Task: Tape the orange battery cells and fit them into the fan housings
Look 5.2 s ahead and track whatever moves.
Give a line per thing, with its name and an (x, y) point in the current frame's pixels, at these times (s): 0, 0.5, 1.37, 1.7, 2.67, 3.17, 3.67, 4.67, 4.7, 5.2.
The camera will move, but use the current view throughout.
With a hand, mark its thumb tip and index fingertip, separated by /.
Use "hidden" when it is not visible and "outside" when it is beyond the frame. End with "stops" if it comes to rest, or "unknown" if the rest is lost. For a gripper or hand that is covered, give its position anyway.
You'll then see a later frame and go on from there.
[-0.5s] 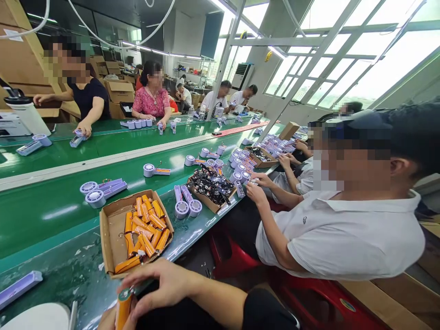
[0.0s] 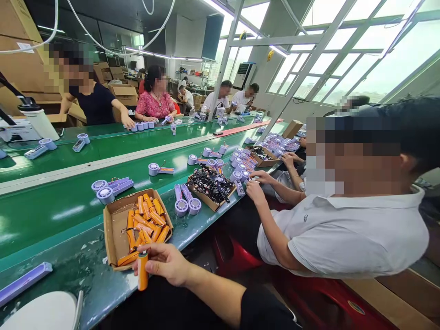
white foam tape roll: (41, 315) (59, 317) (92, 320) outside (51, 313) (51, 313) (51, 313) (51, 313) (51, 313) outside
orange battery cell: (142, 270) (139, 294) (156, 254) (202, 197) (176, 199) (107, 190) (119, 187) (143, 181) stops
lavender fan housing: (115, 190) (115, 190) (115, 190) (115, 190) (103, 194) (106, 198) (110, 197) (136, 183) stops
right hand: (143, 272)/(133, 251) (136, 304)/(130, 273) (149, 261)/(153, 235) (196, 205)/(201, 191) (172, 199)/(173, 189) (105, 195)/(103, 189) (111, 204)/(114, 199) (138, 225)/(128, 232) (138, 225)/(129, 231) (122, 271)/(115, 265)

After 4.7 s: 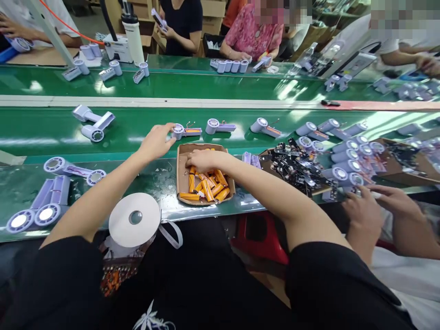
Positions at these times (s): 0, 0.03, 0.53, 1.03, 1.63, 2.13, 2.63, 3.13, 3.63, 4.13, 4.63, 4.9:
white foam tape roll: (135, 218) (135, 218) (134, 215) (141, 209) (152, 200) (134, 210) stops
orange battery cell: hidden hidden (198, 195) (187, 234) (204, 209) (282, 173) (319, 201) (316, 195) (200, 123) (182, 135) (184, 136) (186, 137)
lavender fan housing: (220, 126) (220, 126) (220, 126) (220, 126) (220, 126) (220, 126) (255, 119) (230, 109) (175, 134) (177, 136) (181, 138) (189, 142)
left hand: (175, 139)/(176, 129) (171, 146)/(173, 137) (124, 241)/(140, 217) unknown
right hand: (199, 170)/(188, 172) (199, 170)/(189, 172) (195, 202)/(189, 195) (177, 246)/(167, 238) (190, 218)/(183, 197) (264, 178)/(268, 161) (284, 209)/(285, 199) (272, 204)/(266, 190) (195, 133)/(196, 116) (183, 140)/(183, 136) (185, 142)/(185, 143) (190, 143)/(189, 144)

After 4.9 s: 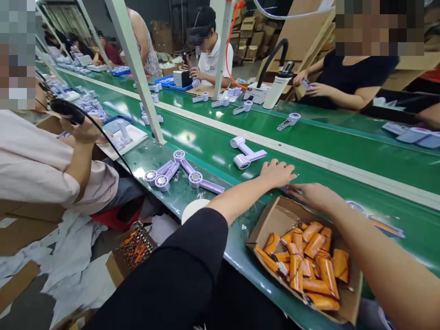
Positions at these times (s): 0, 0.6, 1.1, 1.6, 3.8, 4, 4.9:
white foam tape roll: (195, 210) (196, 213) (200, 193) (215, 208) (209, 221) stops
orange battery cell: (323, 198) (416, 238) stops
orange battery cell: hidden hidden hidden (314, 232) (338, 262) (308, 184) (316, 190)
lavender fan housing: (289, 190) (396, 227) stops
lavender fan housing: (250, 159) (250, 159) (250, 159) (250, 159) (253, 177) (251, 175) (266, 176)
left hand: (294, 172)/(291, 171) (185, 228)/(197, 221) (194, 215)/(202, 199) (206, 224)/(223, 216) (242, 178)/(244, 179) (250, 170)/(248, 172) (261, 167)/(260, 164)
right hand: (284, 189)/(281, 189) (209, 282)/(210, 260) (275, 240)/(252, 221) (289, 228)/(282, 210) (325, 253)/(358, 250) (290, 192)/(303, 181) (262, 181)/(258, 175)

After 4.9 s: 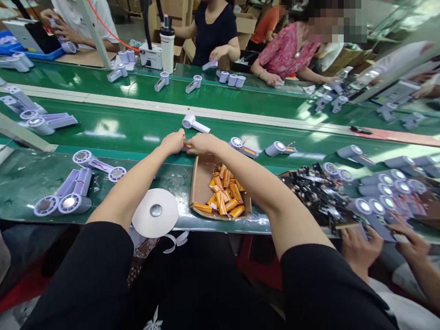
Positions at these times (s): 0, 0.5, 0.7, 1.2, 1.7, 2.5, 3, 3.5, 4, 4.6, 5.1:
white foam tape roll: (155, 212) (162, 209) (156, 209) (151, 203) (174, 197) (168, 190) (173, 196) (160, 212) stops
orange battery cell: hidden hidden (221, 190) (262, 178) (237, 205) (231, 203) (253, 213) (267, 185) (253, 186) (248, 192) (230, 151)
lavender fan housing: (187, 147) (224, 143) stops
lavender fan housing: (195, 124) (195, 124) (195, 124) (195, 124) (195, 124) (195, 124) (195, 124) (195, 124) (225, 128) (191, 135) (196, 140)
left hand: (185, 139)/(184, 136) (165, 204)/(166, 196) (147, 233)/(154, 212) (148, 228)/(154, 206) (165, 218)/(178, 203) (165, 216)/(175, 200) (179, 225)/(180, 204) (172, 185)/(173, 174) (220, 131)/(222, 117) (181, 140)/(185, 139) (194, 143)/(192, 142)
right hand: (189, 152)/(185, 147) (201, 212)/(198, 205) (207, 198)/(198, 186) (256, 182)/(246, 173) (218, 209)/(216, 197) (186, 264)/(181, 252) (225, 207)/(218, 195) (247, 190)/(256, 180) (226, 199)/(229, 188) (223, 196)/(225, 182) (221, 160)/(226, 144)

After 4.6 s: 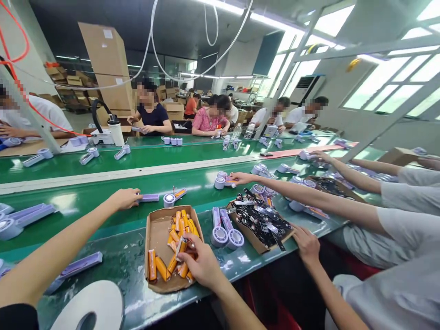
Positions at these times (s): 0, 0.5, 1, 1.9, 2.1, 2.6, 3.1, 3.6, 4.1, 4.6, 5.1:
white foam tape roll: (88, 312) (88, 312) (88, 312) (88, 312) (88, 312) (84, 327) (85, 327) (123, 298) (131, 289) (102, 280) (118, 276)
orange battery cell: (181, 247) (165, 211) (153, 196) (160, 203) (164, 202) (187, 201) stops
orange battery cell: hidden hidden hidden hidden hidden hidden (168, 288) (161, 291) (172, 296) (153, 285) (170, 281)
lavender fan housing: (144, 197) (146, 202) (150, 202) (158, 203) (160, 202) (182, 199) stops
left hand: (135, 205)/(141, 202) (149, 203)/(147, 203) unknown
right hand: (178, 256)/(177, 239) (165, 218)/(169, 201) (158, 203)/(156, 195) (166, 204)/(167, 201) (167, 202)/(169, 197) (152, 261)/(147, 246) (177, 293)/(184, 288) (166, 311)/(173, 315) (167, 326)/(178, 286) outside (157, 307)/(157, 281)

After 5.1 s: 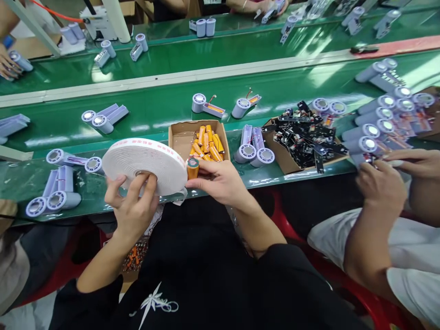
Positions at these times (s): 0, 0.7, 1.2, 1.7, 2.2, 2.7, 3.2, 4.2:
white foam tape roll: (144, 168) (141, 191) (142, 193) (142, 193) (142, 193) (142, 193) (144, 191) (87, 166)
orange battery cell: (192, 169) (232, 143) (220, 149) (161, 98) (157, 113) (157, 115) stops
lavender fan housing: (109, 118) (109, 118) (118, 115) (143, 115) (149, 118) stops
left hand: (150, 191)/(157, 177) (150, 205)/(145, 188) (132, 129)/(129, 127) (149, 122)/(148, 124) (153, 113)/(154, 115) (156, 114)/(157, 114) (145, 199)/(149, 180) (122, 199)/(122, 184)
right hand: (180, 188)/(179, 174) (229, 147)/(238, 134) (218, 156)/(231, 144) (161, 107)/(162, 96) (161, 121)/(158, 114) (158, 125)/(158, 124) (188, 173)/(184, 175) (179, 171)/(185, 166)

